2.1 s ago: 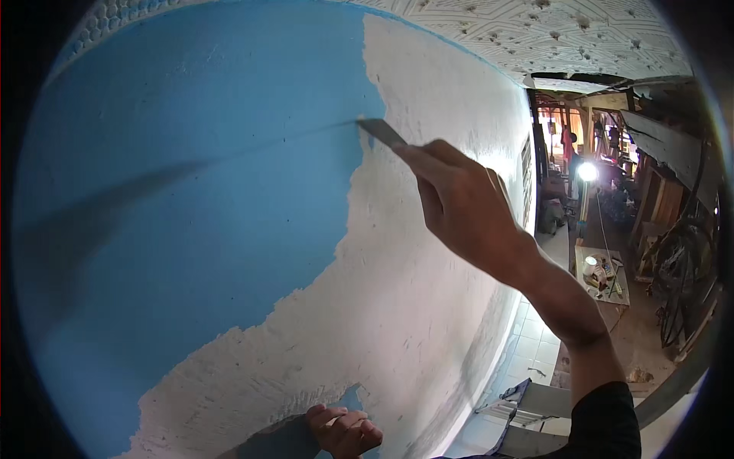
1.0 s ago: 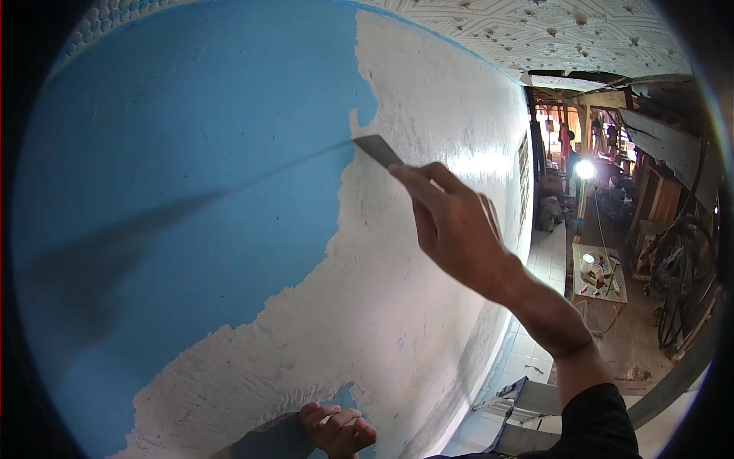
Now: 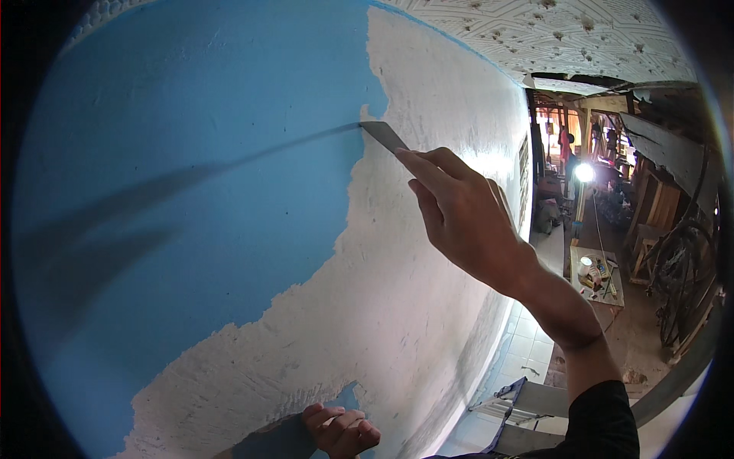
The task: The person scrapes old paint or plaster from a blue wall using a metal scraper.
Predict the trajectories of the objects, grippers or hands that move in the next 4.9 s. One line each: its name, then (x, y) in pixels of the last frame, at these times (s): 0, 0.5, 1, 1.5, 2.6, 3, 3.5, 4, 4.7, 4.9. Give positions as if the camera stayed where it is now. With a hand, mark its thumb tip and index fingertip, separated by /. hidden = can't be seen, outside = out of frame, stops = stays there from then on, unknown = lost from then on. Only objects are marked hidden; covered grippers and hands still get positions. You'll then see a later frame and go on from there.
metal paint scraper: (391, 140) (389, 139) (391, 140) (391, 129) (394, 116) (400, 102) (401, 122) (405, 110) (396, 158) (445, 257)
right hand: (424, 181)/(407, 153) (421, 179)/(404, 151) (424, 169)/(404, 146) (423, 160)/(402, 137) (429, 140)/(408, 119) (429, 138)/(409, 122) (430, 157)/(412, 137) (436, 146)/(416, 126) (436, 195)/(417, 170) (463, 278)/(456, 256)

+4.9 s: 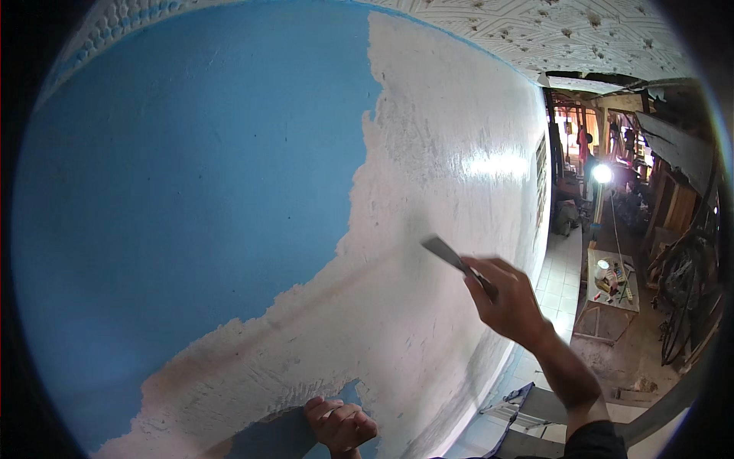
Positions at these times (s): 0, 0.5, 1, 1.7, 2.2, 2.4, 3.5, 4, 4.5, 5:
metal paint scraper: (454, 259) (512, 388) (476, 264) (394, 139) (390, 138) (390, 139) (386, 124) (380, 119) (377, 112) (367, 110)
right hand: (471, 281)/(466, 258) (516, 404)/(518, 385) (493, 312)/(485, 280) (420, 197)/(407, 161) (417, 190)/(402, 154) (421, 196)/(402, 161) (421, 177)/(398, 142) (417, 173)/(393, 140) (416, 164)/(391, 131) (410, 157)/(387, 128)

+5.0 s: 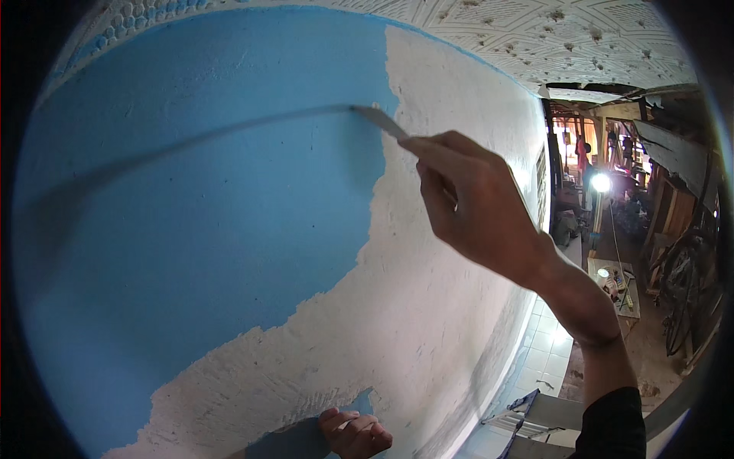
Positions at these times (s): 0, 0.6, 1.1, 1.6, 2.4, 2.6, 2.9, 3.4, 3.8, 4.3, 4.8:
metal paint scraper: (390, 126) (383, 130) (396, 150) (412, 134) (401, 131) (412, 110) (400, 131) (401, 132) (408, 114) stops
right hand: (430, 172)/(408, 144) (428, 177)/(402, 146) (436, 202)/(409, 165) (445, 178)/(428, 149) (438, 179)/(416, 149) (442, 163)/(421, 137) (441, 172)/(418, 143) (440, 170)/(417, 144) (441, 166)/(420, 137) (441, 174)/(422, 142) (445, 171)/(424, 140)

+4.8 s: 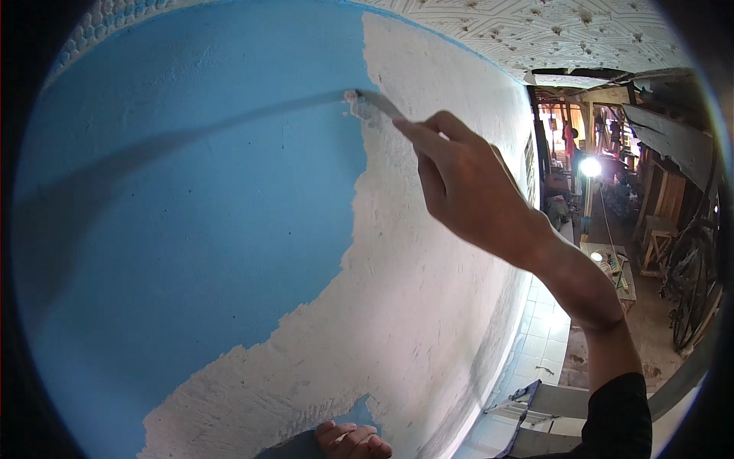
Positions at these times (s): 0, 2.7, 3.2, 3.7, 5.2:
metal paint scraper: (389, 109) (394, 109) (387, 125) (379, 112) (383, 120)
right hand: (429, 163)/(405, 130) (431, 151)/(408, 127) (431, 168)/(405, 140) (425, 156)/(399, 130) (420, 150)/(398, 128)

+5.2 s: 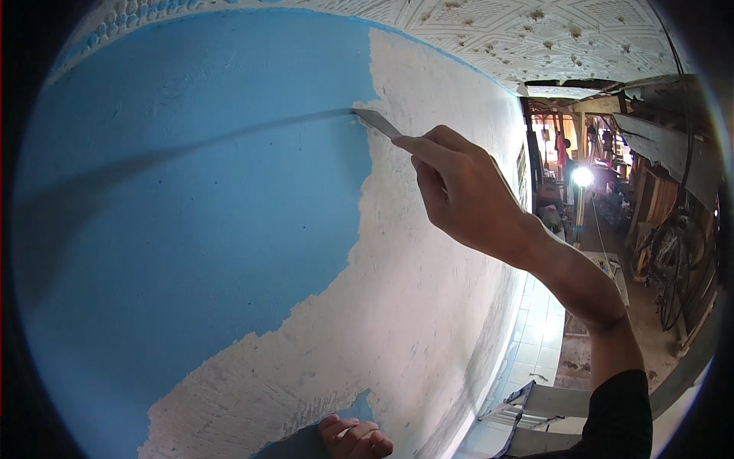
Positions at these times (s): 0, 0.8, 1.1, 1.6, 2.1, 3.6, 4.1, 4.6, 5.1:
metal paint scraper: (385, 127) (389, 104) (383, 109) (385, 112) (492, 202) (525, 408) (514, 424) (508, 432) (501, 437)
left hand: (366, 430)/(367, 435) (372, 433)/(369, 440) (372, 434)/(366, 442) (369, 429)/(369, 439) (358, 436)/(360, 442) (351, 416)/(356, 422) (356, 427)/(359, 431) (353, 423)/(351, 430) (334, 425)/(333, 423)
right hand: (419, 156)/(399, 136) (420, 140)/(399, 121) (421, 145)/(400, 125) (421, 145)/(401, 127) (495, 232)/(497, 204) (524, 421)/(527, 411) (520, 432)/(519, 418) (513, 440)/(515, 429) (508, 443)/(511, 434)

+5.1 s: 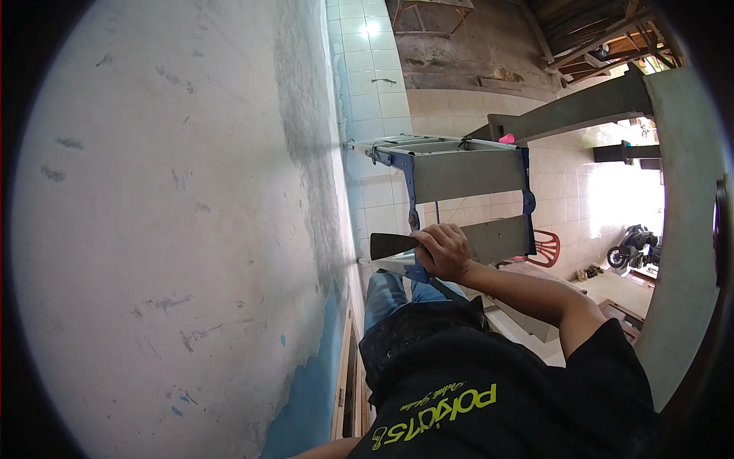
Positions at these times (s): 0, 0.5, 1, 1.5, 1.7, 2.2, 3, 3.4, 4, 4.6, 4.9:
metal paint scraper: (405, 243) (405, 240) (407, 237) (406, 236) (408, 233) (409, 230) (340, 165) hidden hidden hidden hidden
left hand: outside outside outside outside outside outside outside outside outside outside outside/(269, 458)
right hand: (419, 247)/(415, 235) (419, 245)/(416, 233) (421, 245)/(418, 230) (422, 242)/(417, 229) (422, 240)/(419, 227) (422, 238)/(418, 224) (373, 209)/(355, 174) unknown

